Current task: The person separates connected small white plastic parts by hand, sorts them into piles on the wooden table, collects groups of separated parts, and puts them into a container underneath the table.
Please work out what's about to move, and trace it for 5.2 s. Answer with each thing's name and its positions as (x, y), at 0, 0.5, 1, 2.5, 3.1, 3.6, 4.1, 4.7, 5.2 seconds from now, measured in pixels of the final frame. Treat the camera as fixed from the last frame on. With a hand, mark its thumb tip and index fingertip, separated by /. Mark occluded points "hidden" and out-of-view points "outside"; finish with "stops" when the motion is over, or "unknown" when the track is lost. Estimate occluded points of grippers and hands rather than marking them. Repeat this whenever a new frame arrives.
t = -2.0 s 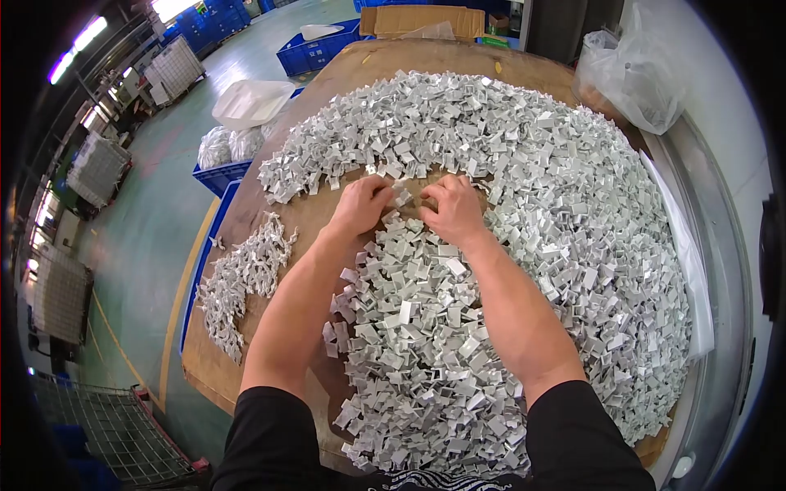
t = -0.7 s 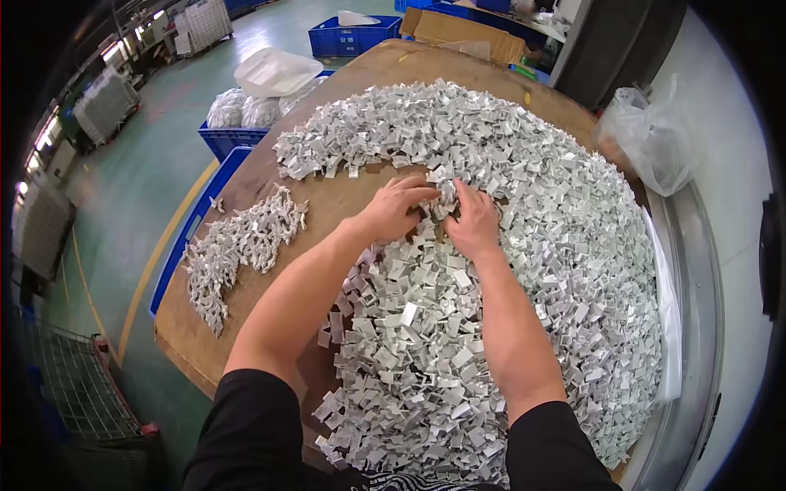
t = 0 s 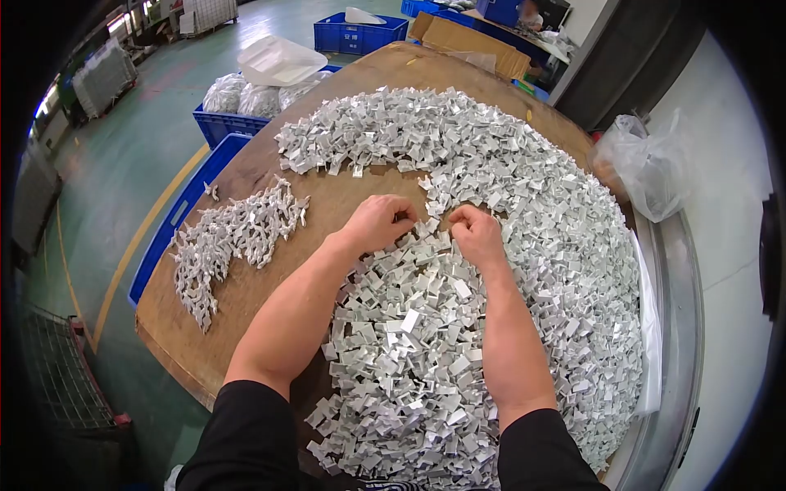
large pile of white plastic parts: (411, 350) (411, 350) (411, 350) (411, 350) (411, 350) (411, 350) (490, 330) (521, 360) (548, 373)
left hand: (411, 223)/(408, 219) (408, 218)/(414, 208) (418, 215)/(424, 187) (410, 279)/(408, 244) (560, 374)/(576, 368) (361, 458)/(361, 434) (470, 423)/(485, 391) (466, 470)/(501, 451) (347, 426)/(350, 407)
right hand: (457, 225)/(454, 227) (455, 225)/(456, 200) (454, 225)/(445, 203) (483, 197)/(480, 208) (655, 158)/(629, 157) (505, 487)/(520, 472) (477, 421)/(505, 390) outside/(534, 469) (580, 475)/(620, 454)

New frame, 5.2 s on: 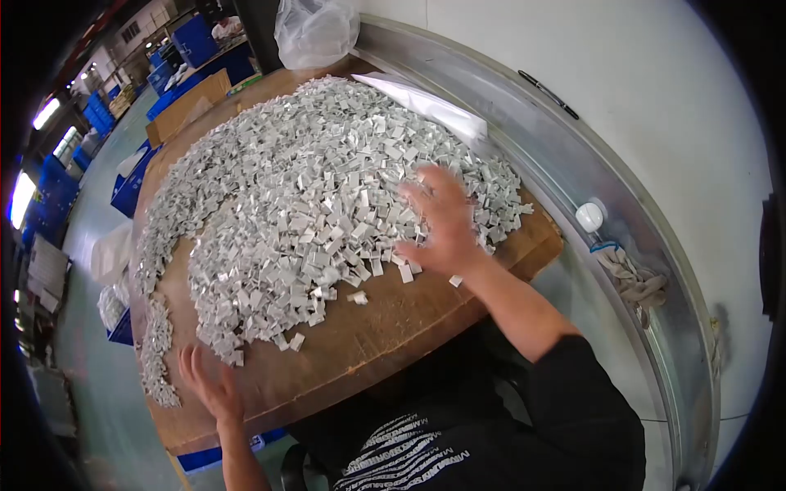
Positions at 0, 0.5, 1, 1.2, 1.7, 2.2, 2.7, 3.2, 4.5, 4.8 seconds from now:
large pile of white plastic parts: (319, 221) (290, 231) stops
plastic-lined cardboard box: hidden hidden hidden hidden (391, 425) (391, 425) (391, 425) (408, 406) (392, 399) (394, 397)
black office chair: (399, 460) (399, 460) (399, 460) (399, 460) (399, 460) (441, 485) outside hidden hidden hidden
left hand: (222, 365)/(196, 347) (233, 325)/(203, 311) (232, 322)/(203, 311) (232, 322)/(202, 311) (290, 473)/(283, 468) outside outside (327, 363)/(317, 360) (359, 412)/(357, 411) (361, 404)/(353, 400)
right hand: (396, 244)/(403, 190) (391, 249)/(403, 206) (393, 259)/(398, 223) (400, 259)/(406, 225) (524, 405)/(529, 394) (532, 402)/(533, 396) (530, 385)/(525, 375) (398, 339)/(399, 328) (401, 374)/(409, 356) (421, 381)/(420, 367)

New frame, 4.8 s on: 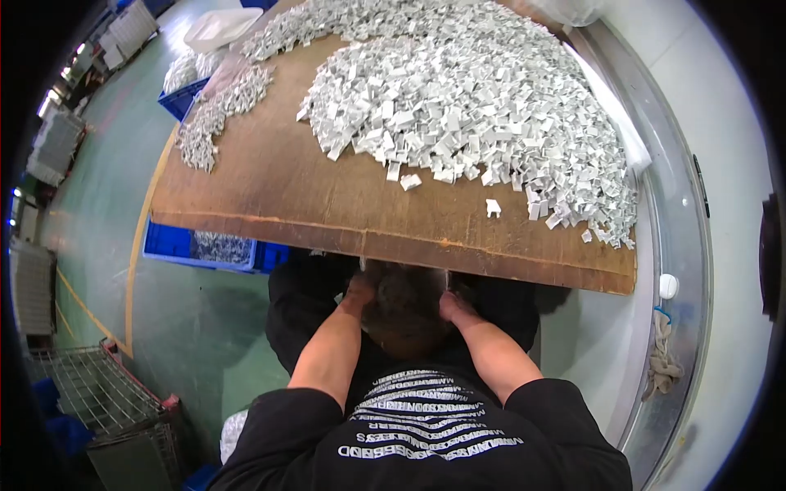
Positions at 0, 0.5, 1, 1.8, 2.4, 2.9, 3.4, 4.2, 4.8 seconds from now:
handful of white plastic parts: hidden hidden (429, 142) (397, 147) (380, 149) (387, 176) (415, 309) hidden hidden
handful of white plastic parts: hidden hidden hidden hidden hidden (432, 140) (465, 146) (435, 168) (406, 178)
left hand: (371, 292)/(365, 283) (370, 241)/(368, 214) (428, 161)/(427, 130) (378, 125)/(385, 121) (360, 126)/(381, 123) (401, 171)/(402, 165) (432, 310)/(430, 304) (392, 156)/(424, 150) (375, 164)/(393, 159)
right hand: (442, 309)/(448, 297) (487, 246)/(507, 216) (448, 151)/(454, 129) (455, 147)/(457, 136) (452, 164)/(448, 145) (421, 157)/(425, 137) (477, 123)/(466, 122) (460, 147)/(444, 142) (450, 147)/(461, 126)

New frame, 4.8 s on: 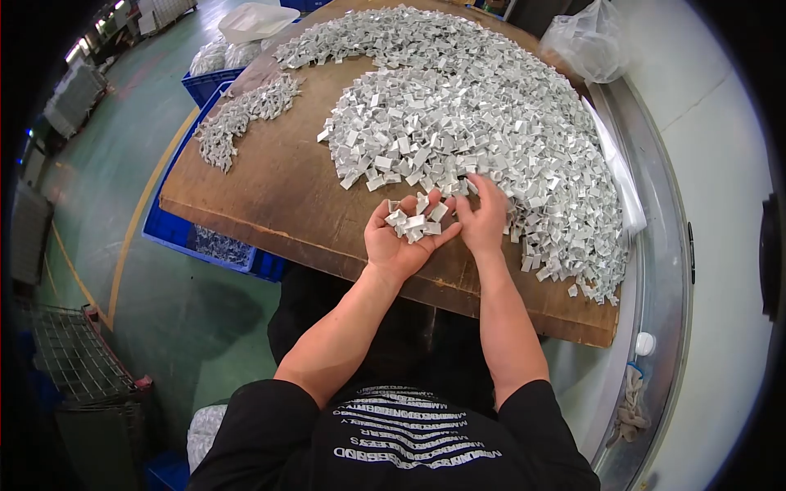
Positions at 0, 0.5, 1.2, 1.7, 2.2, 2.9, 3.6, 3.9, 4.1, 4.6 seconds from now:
handful of white plastic parts: (415, 220) (381, 330) hidden hidden hidden hidden hidden hidden hidden hidden
handful of white plastic parts: hidden hidden (454, 208) (454, 208) (435, 226) (463, 190) (443, 186) (443, 190) (464, 194) (472, 198)
left hand: (388, 201)/(407, 201) (377, 298)/(399, 323) (407, 335)/(407, 329) (422, 234)/(430, 213) (392, 225)/(394, 210) (441, 188)/(432, 179) (392, 167)/(413, 162) (399, 170)/(418, 159) (431, 174)/(445, 163) (408, 170)/(430, 164)
right hand: (459, 194)/(473, 176) (445, 186)/(444, 166) (466, 180)/(455, 170) (473, 180)/(466, 175) (447, 225)/(444, 210) (464, 198)/(462, 195) (443, 206)/(450, 173) (465, 188)/(443, 179) (474, 182)/(441, 184) (475, 182)/(447, 181)

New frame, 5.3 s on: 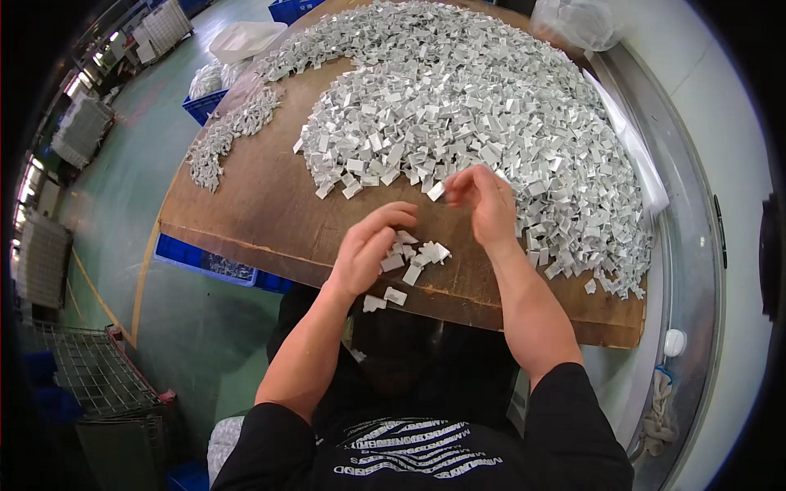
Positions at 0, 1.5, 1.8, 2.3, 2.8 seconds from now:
single white plastic part: hidden (429, 302) (429, 302) (420, 324) hidden
left hand: (395, 236)/(411, 224) (246, 379)/(261, 371) (202, 323)/(215, 310) (151, 329)/(160, 316) (295, 382)/(302, 372)
right hand: (471, 172)/(451, 190) (435, 198)/(429, 181) (440, 249)/(443, 244) (413, 319)/(405, 309) (387, 279)/(401, 290)

